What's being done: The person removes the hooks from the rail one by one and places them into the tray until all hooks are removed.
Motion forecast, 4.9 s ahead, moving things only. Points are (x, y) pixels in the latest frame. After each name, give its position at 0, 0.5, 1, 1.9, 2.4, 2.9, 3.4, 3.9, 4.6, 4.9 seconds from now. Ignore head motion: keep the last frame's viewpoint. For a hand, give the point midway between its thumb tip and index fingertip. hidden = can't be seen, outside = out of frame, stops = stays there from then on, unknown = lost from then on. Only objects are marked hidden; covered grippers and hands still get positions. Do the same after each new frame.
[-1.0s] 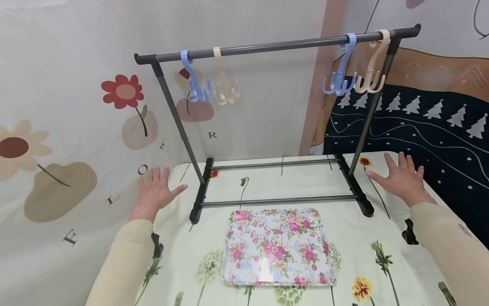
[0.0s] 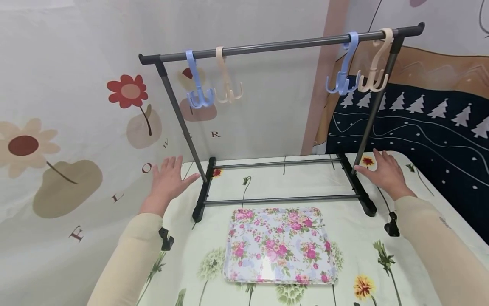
left hand: (182, 165) (188, 165) (197, 167) (207, 165) (206, 160) (203, 148) (198, 133) (186, 109) (182, 88) (183, 85)

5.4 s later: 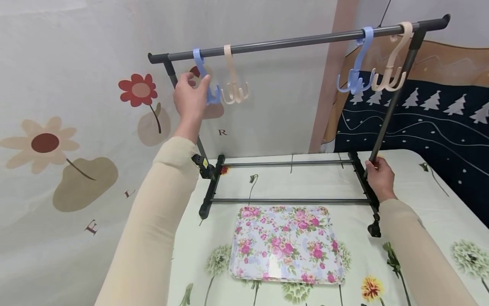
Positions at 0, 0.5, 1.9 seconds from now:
blue plastic multi-prong hook: (206, 80) (207, 78) (202, 68)

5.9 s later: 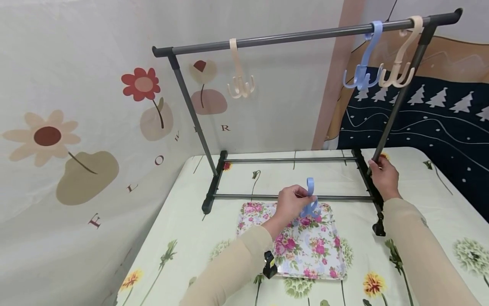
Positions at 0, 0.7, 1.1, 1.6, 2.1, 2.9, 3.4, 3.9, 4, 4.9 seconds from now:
left hand: (308, 198) (306, 205) (305, 207) (299, 204) (291, 194) (273, 170) (261, 149) (243, 124) (239, 119) (223, 76)

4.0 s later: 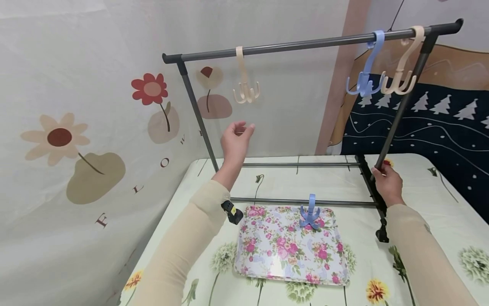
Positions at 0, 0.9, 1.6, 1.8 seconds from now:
left hand: (243, 123) (229, 82) (234, 68) (234, 67)

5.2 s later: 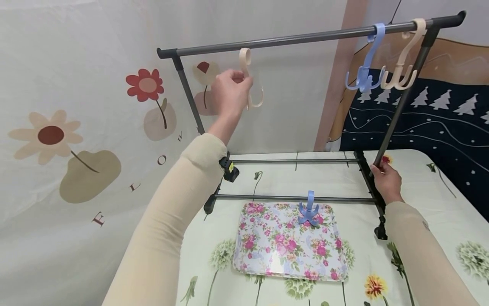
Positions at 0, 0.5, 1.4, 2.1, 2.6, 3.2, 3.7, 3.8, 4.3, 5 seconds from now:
beige plastic multi-prong hook: (249, 81) (252, 102) (258, 138) (266, 155) (272, 170) (276, 189) (277, 197) (277, 198) (278, 205) (278, 207)
left hand: (241, 75) (246, 98) (254, 134) (260, 151) (265, 166) (270, 184) (270, 194) (270, 195) (272, 201) (271, 204)

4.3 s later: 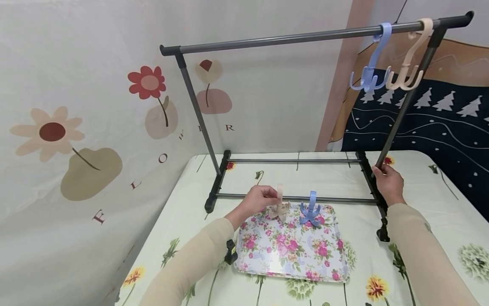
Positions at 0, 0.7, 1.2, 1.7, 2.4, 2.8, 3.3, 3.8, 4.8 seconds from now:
left hand: (274, 201) (273, 204) (264, 196) (246, 174) (215, 150) (198, 138) (195, 130) (197, 128) (199, 127)
right hand: (370, 168) (371, 168) (370, 168) (371, 167) (369, 169) (368, 172) (379, 160) (402, 137) (428, 64)

